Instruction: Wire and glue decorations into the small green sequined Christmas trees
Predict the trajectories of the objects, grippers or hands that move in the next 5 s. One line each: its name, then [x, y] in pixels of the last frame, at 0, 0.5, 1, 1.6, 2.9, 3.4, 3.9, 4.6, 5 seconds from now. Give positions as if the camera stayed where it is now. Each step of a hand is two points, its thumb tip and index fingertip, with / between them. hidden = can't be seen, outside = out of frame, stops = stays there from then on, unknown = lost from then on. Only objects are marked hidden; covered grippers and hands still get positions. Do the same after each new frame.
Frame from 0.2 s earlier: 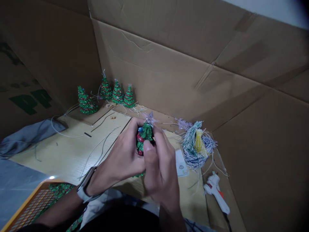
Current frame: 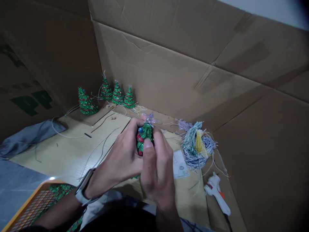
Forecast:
green sequined Christmas tree with red garland and star: [143, 145] [141, 143] [140, 143] [139, 146] [140, 150] stops
left hand: [150, 147]/[148, 132] [147, 142]/[146, 130] [145, 141]/[144, 130] [151, 144]/[144, 132] [153, 141]/[146, 136] [151, 142]/[146, 136] [151, 141]/[144, 136] [153, 143]/[144, 138] [151, 144]/[144, 138]
right hand: [147, 144]/[142, 120] [146, 141]/[137, 124] [144, 140]/[140, 116] [152, 139]/[154, 123] [156, 136]/[149, 134] [154, 137]/[147, 134] [153, 137]/[145, 134] [156, 139]/[148, 136] [155, 140]/[148, 137]

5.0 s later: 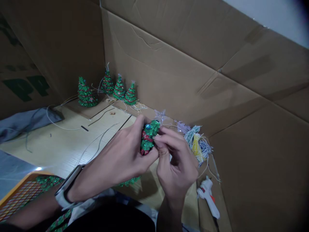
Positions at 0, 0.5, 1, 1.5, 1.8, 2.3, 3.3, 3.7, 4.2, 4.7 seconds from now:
green sequined Christmas tree with red garland and star: [144, 150] [143, 149] [140, 152] [134, 164] [134, 166] [152, 147] [147, 141] [139, 145] [135, 147] [135, 149]
left hand: [156, 145]/[150, 138] [152, 146]/[149, 136] [151, 148]/[149, 137] [151, 154]/[146, 145] [153, 159]/[150, 145] [151, 139]/[152, 128] [149, 139]/[147, 123] [141, 145]/[140, 133] [137, 150]/[139, 135] [118, 131]/[113, 132]
right hand: [161, 141]/[156, 138] [163, 144]/[163, 141] [160, 130]/[170, 141] [179, 132]/[186, 133] [151, 175]/[150, 151] [136, 161]/[162, 147] [134, 158]/[160, 146] [146, 162]/[161, 151] [145, 161]/[153, 153] [148, 163]/[155, 155]

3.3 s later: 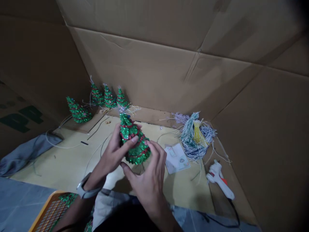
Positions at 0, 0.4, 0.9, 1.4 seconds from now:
green sequined Christmas tree with red garland and star: [133, 140] [133, 146] [131, 149] [131, 151]
left hand: [136, 138]/[133, 123] [136, 146]/[133, 134] [134, 152]/[134, 136] [115, 138]/[111, 140]
right hand: [125, 160]/[148, 142] [141, 161]/[155, 147] [143, 160]/[150, 150] [147, 161]/[153, 152]

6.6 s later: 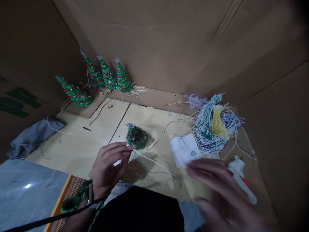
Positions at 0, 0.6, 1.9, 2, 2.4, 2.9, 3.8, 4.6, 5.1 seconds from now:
pair of thin green and white wires: [154, 166] [148, 159] [149, 150] [150, 143] [146, 139] [143, 142] [143, 146] [142, 143] [142, 143]
left hand: [128, 152]/[128, 155] [125, 155]/[120, 146] [128, 149]/[126, 139] [130, 145]/[123, 126] [137, 141]/[136, 126] [136, 141]/[134, 126] stops

